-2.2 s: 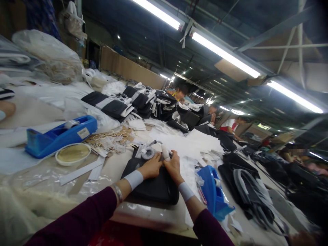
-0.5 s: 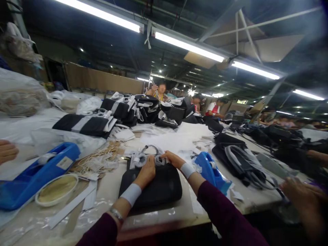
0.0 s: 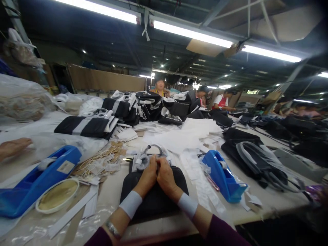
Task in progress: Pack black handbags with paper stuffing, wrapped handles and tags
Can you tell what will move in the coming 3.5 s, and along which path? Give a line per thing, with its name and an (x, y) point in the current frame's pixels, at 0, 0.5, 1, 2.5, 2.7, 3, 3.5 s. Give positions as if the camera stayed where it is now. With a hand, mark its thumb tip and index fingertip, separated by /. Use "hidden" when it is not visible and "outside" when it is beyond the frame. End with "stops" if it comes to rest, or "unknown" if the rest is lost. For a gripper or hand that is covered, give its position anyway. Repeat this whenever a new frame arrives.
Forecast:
left hand: (157, 168)/(158, 158) (155, 155)/(157, 156) (151, 147)/(152, 143) (159, 154)/(156, 153) (159, 154)/(156, 153) (159, 153)/(156, 153) (157, 151)/(156, 154)
right hand: (159, 168)/(154, 164) (155, 176)/(152, 177) (156, 176)/(152, 175) unknown

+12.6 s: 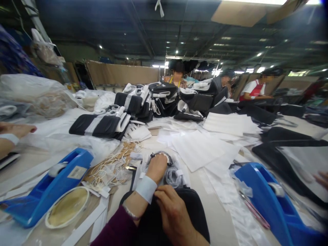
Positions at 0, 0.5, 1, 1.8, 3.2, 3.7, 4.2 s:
black handbag: (164, 208) (164, 199) (162, 201) (164, 199) (166, 204) (165, 204) (167, 198)
translucent white paper strip: hidden hidden hidden (181, 142) hidden hidden (245, 221)

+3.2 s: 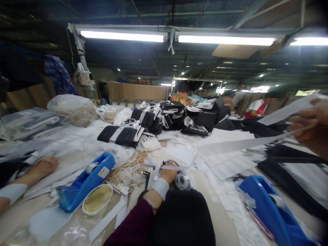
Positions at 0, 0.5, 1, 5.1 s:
black handbag: (177, 208) (176, 209) (178, 204) (175, 215)
translucent white paper strip: hidden hidden (244, 217) (169, 159)
left hand: (179, 174)/(177, 169) (179, 174)/(176, 170) (178, 174)/(175, 170) (170, 164)/(174, 158)

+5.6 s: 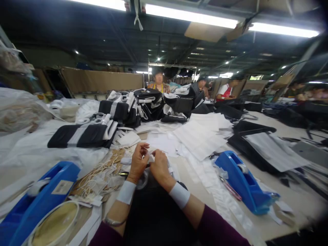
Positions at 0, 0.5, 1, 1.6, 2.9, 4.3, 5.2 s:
translucent white paper strip: (151, 157) (149, 159) (151, 175) (152, 200) (154, 188) outside outside
left hand: (148, 156)/(149, 147) (148, 166)/(150, 158) (149, 168)/(154, 165) (149, 168)/(156, 166) (158, 223)/(159, 203) (154, 224)/(161, 207) (157, 229)/(161, 207)
right hand: (154, 163)/(152, 157) (153, 157)/(151, 159) (152, 169)/(145, 172) (156, 210)/(146, 215) (156, 176)/(152, 179) outside outside

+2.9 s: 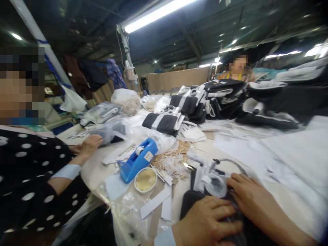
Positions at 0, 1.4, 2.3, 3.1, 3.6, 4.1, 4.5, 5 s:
translucent white paper strip: (231, 202) outside outside outside outside outside (243, 242) (244, 237)
left hand: outside/(242, 228) outside/(252, 238) outside/(251, 237) outside unknown
right hand: (233, 186)/(226, 187) outside outside unknown

